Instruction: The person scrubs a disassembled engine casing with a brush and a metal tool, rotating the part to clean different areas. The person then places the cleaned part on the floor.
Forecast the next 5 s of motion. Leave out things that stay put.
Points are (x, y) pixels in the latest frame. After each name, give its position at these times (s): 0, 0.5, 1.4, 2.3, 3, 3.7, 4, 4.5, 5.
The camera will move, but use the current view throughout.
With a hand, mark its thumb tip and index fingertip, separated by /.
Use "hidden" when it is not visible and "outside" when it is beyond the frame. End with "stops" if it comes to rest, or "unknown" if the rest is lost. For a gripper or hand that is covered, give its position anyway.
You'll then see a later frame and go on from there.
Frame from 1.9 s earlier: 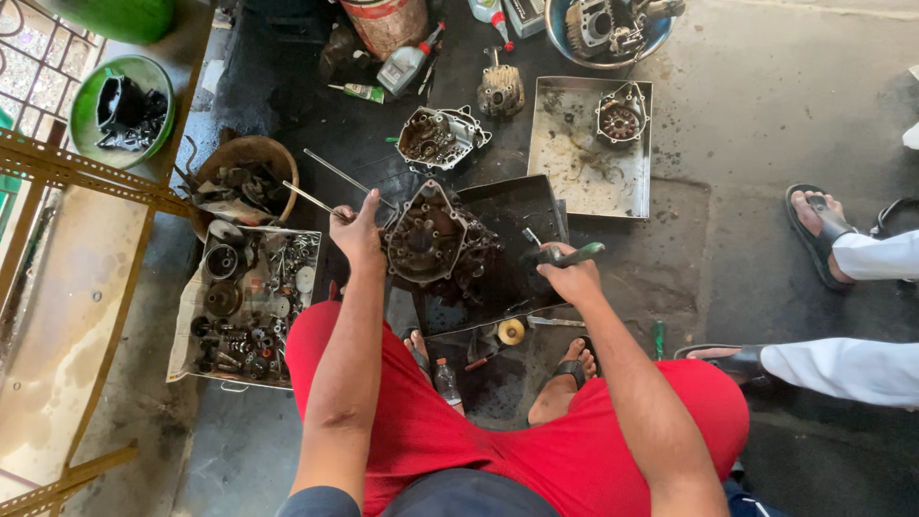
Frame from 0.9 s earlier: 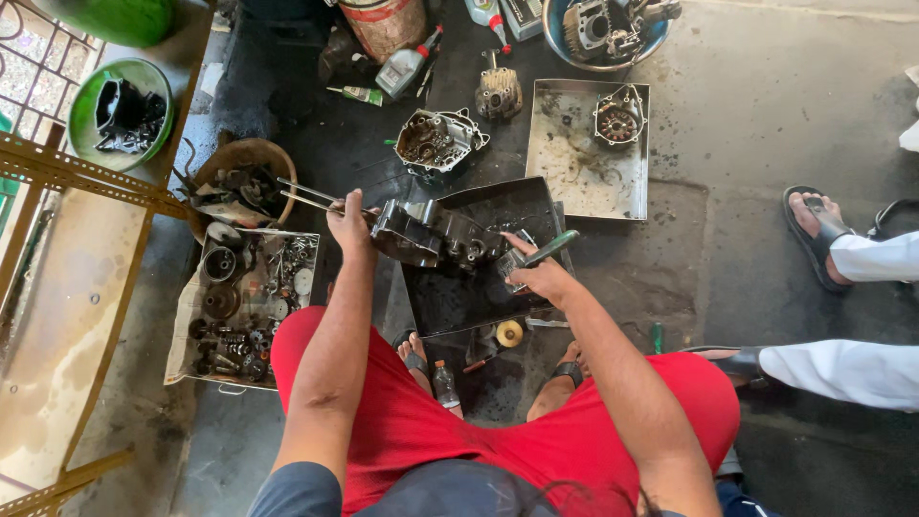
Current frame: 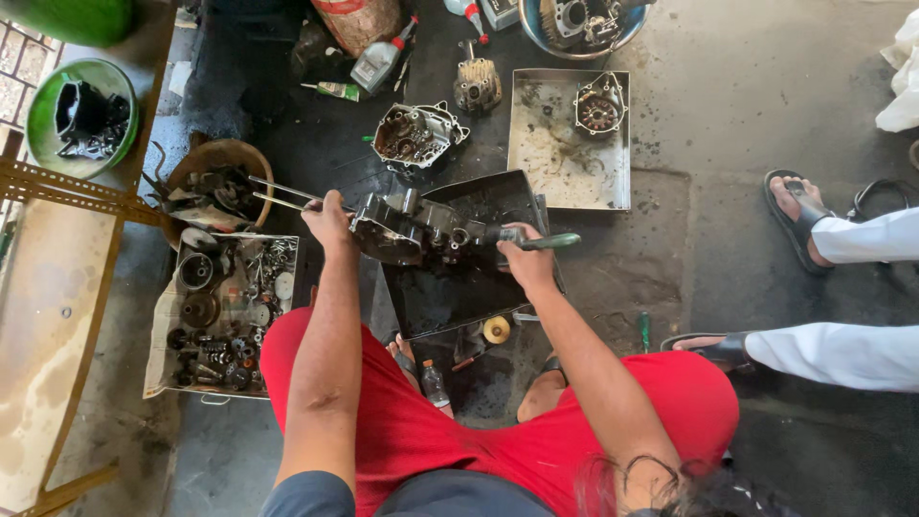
metal engine casing with long studs: (419, 233) (415, 232) (419, 234) (417, 230) (420, 218) (421, 220) (422, 222) (425, 224) (438, 209)
green-handled paintbrush: (526, 240) (540, 250) (534, 245) (535, 250) (541, 237) (529, 233) (532, 231) (550, 238) (511, 265)
left hand: (332, 182)/(316, 188) (331, 182)/(315, 189) (333, 185)/(319, 194) (332, 185)/(319, 196) (339, 176)/(318, 194) (339, 177)/(318, 192) (338, 182)/(318, 195) (342, 178)/(319, 200) (410, 184)/(393, 173)
right hand: (496, 236)/(502, 220) (511, 240)/(520, 222) (498, 243)/(502, 226) (505, 240)/(511, 227) (520, 221)/(531, 211) (502, 222)/(510, 210) (502, 225)/(509, 211) (529, 223)/(541, 207) (485, 248)/(496, 229)

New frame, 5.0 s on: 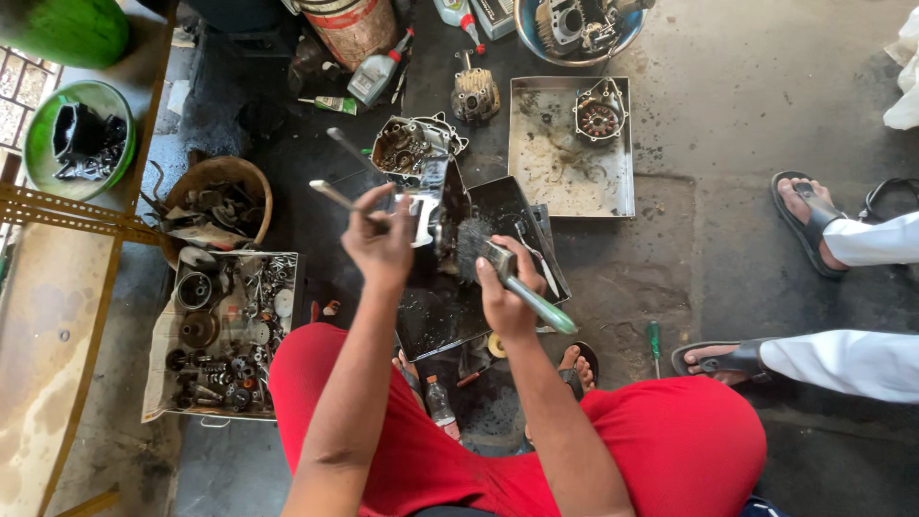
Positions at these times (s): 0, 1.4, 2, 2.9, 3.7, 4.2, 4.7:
metal engine casing with long studs: (435, 224) (429, 242) (431, 240) (415, 234) (406, 242) (415, 243) (415, 243)
green-handled paintbrush: (513, 279) (473, 258) (480, 237) (451, 233) (437, 251) (420, 283) (388, 291)
left hand: (406, 199)/(389, 188) (387, 252)/(388, 255) (387, 251)/(391, 252) (375, 230)/(375, 235) (359, 222)/(355, 226) (353, 211)/(334, 209) (350, 212)/(338, 208)
right hand: (484, 263)/(496, 243) (455, 237)/(455, 215) (463, 240)/(464, 222) (449, 226)/(440, 206) (399, 260)/(401, 239) (382, 278)/(384, 255) (373, 281)/(365, 261)

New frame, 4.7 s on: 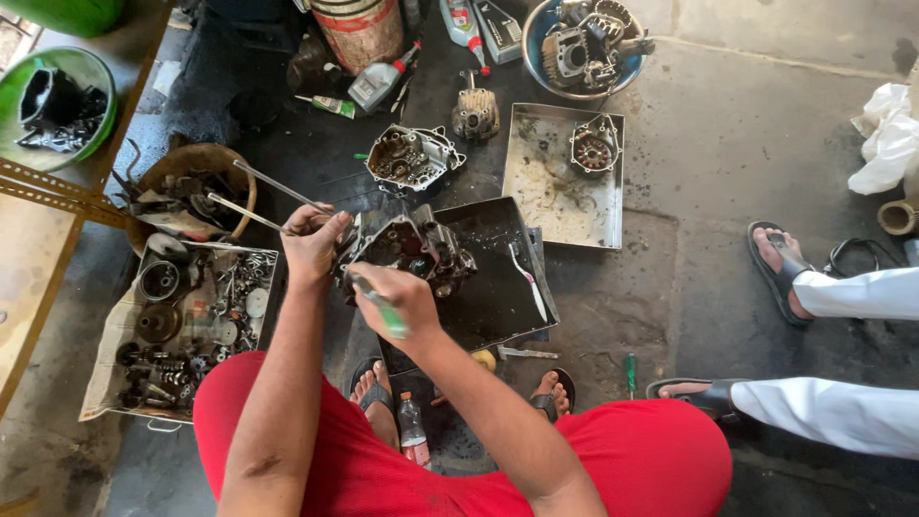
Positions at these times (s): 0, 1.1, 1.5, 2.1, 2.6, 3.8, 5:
metal engine casing with long studs: (405, 253) (401, 256) (402, 258) (403, 253) (405, 248) (417, 254) (426, 255)
green-handled paintbrush: (376, 300) (484, 274) (412, 287) (415, 282) (403, 312) (413, 311) (460, 303)
left hand: (342, 215)/(329, 209) (340, 209)/(326, 203) (348, 217)/(335, 211) (340, 216)/(327, 212) (349, 213)/(334, 210) (374, 213)/(365, 209) (398, 215)/(389, 212)
right hand: (361, 288)/(355, 267) (481, 279)/(479, 259) (379, 292)/(376, 269) (381, 275)/(378, 253) (383, 279)/(375, 262) (415, 305)/(401, 295) (444, 294)/(434, 275)

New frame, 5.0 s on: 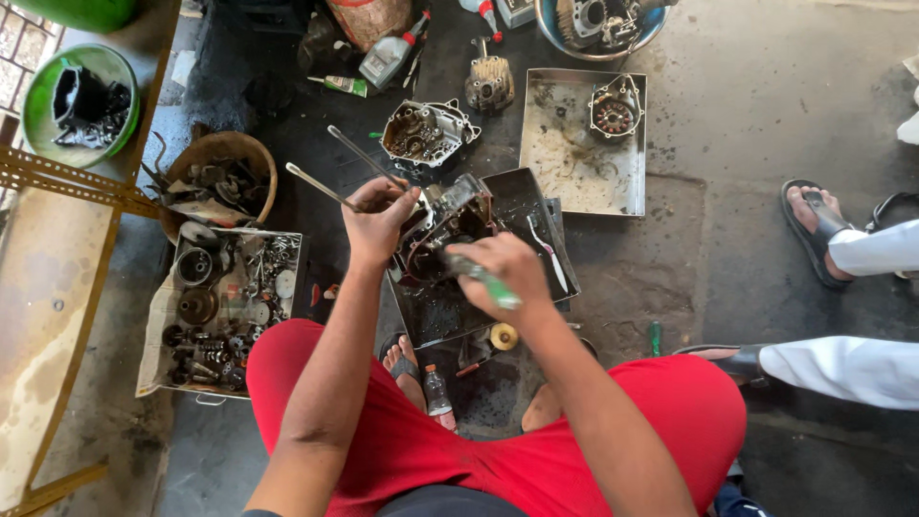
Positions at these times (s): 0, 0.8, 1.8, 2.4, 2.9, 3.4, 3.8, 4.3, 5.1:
metal engine casing with long studs: (444, 230) (438, 253) (421, 244) (406, 249) (409, 247) (408, 255) (418, 254) (416, 250) (411, 248)
green-handled paintbrush: (480, 276) (568, 256) (530, 265) (498, 254) (445, 251) (468, 260) (481, 241) (481, 244) (487, 256)
left hand: (414, 191)/(406, 188) (405, 202)/(383, 166) (395, 225)/(388, 185) (339, 230)/(349, 208) (332, 217)/(354, 203) (337, 207)/(363, 198) (369, 206)/(387, 196) (383, 196)/(404, 191) (371, 184)/(392, 184)
right hand: (464, 267)/(452, 248) (533, 261)/(536, 243) (513, 273)/(517, 259) (469, 252)/(474, 236) (436, 246)/(435, 229) (448, 242)/(446, 224) (463, 229)/(459, 212) (472, 241)/(470, 220) (462, 256)/(461, 237)

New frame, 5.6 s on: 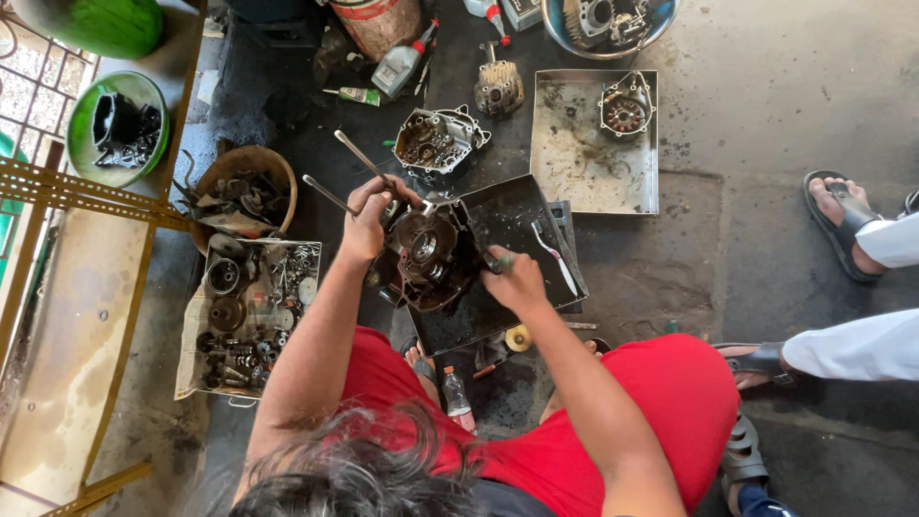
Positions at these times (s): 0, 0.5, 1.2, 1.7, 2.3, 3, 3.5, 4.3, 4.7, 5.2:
green-handled paintbrush: (495, 261) (481, 288) (469, 307) (526, 246) (505, 252) stops
white and pink toothbrush: (556, 257) (556, 257) (556, 257) (556, 257) (538, 257) (471, 301) (486, 283) (472, 289) (447, 313) (447, 311)
left hand: (386, 195)/(405, 195) (391, 196)/(410, 197) (396, 198)/(416, 199) (379, 203)/(398, 198) (364, 216)/(381, 208) (366, 219)/(384, 217) (379, 220)/(395, 216) (370, 235)/(390, 222) (408, 255)/(393, 212) (401, 241)/(396, 214)
right hand: (484, 264)/(483, 248) (481, 287)/(469, 270) (461, 299)/(443, 291) (516, 276)/(528, 260) (549, 258)/(552, 252) (482, 313)/(477, 298) (497, 297)/(492, 285) (492, 297)/(493, 296) (458, 313)/(456, 316) (457, 318)/(459, 324)

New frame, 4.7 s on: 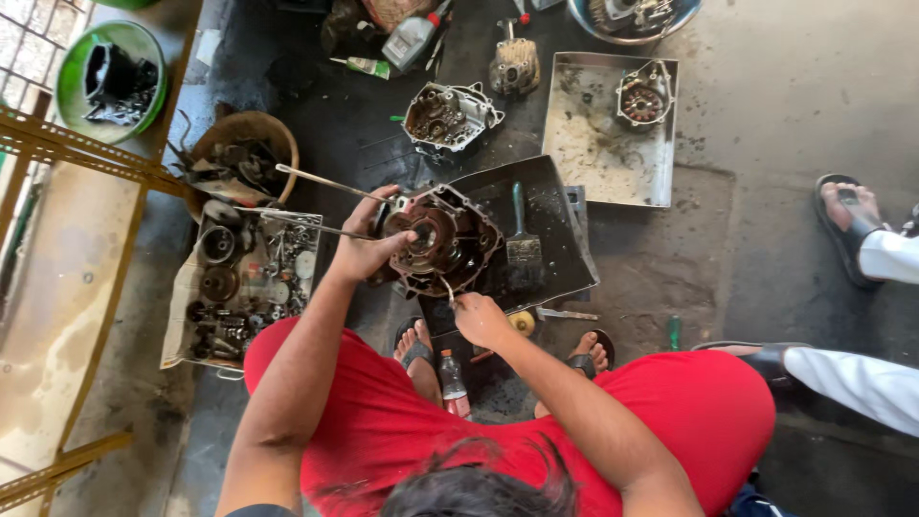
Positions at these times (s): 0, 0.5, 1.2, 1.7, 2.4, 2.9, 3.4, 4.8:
white and pink toothbrush: (455, 303) (457, 301) (459, 288) (454, 299) (433, 324) (451, 319) (452, 308) (453, 318)
left hand: (411, 237)/(397, 190) (404, 222)/(400, 193) (403, 212)/(400, 184) (405, 215)/(401, 186) (420, 232)/(420, 204) (415, 227)/(414, 198) (421, 231)/(421, 202) (428, 233)/(429, 205)
right hand: (458, 302)/(455, 305) (456, 307)/(457, 313) (469, 294)/(470, 289) (461, 303)/(467, 304) (440, 342)/(451, 332) (456, 326)/(467, 327) (452, 314)/(449, 318) (452, 328)/(460, 331)

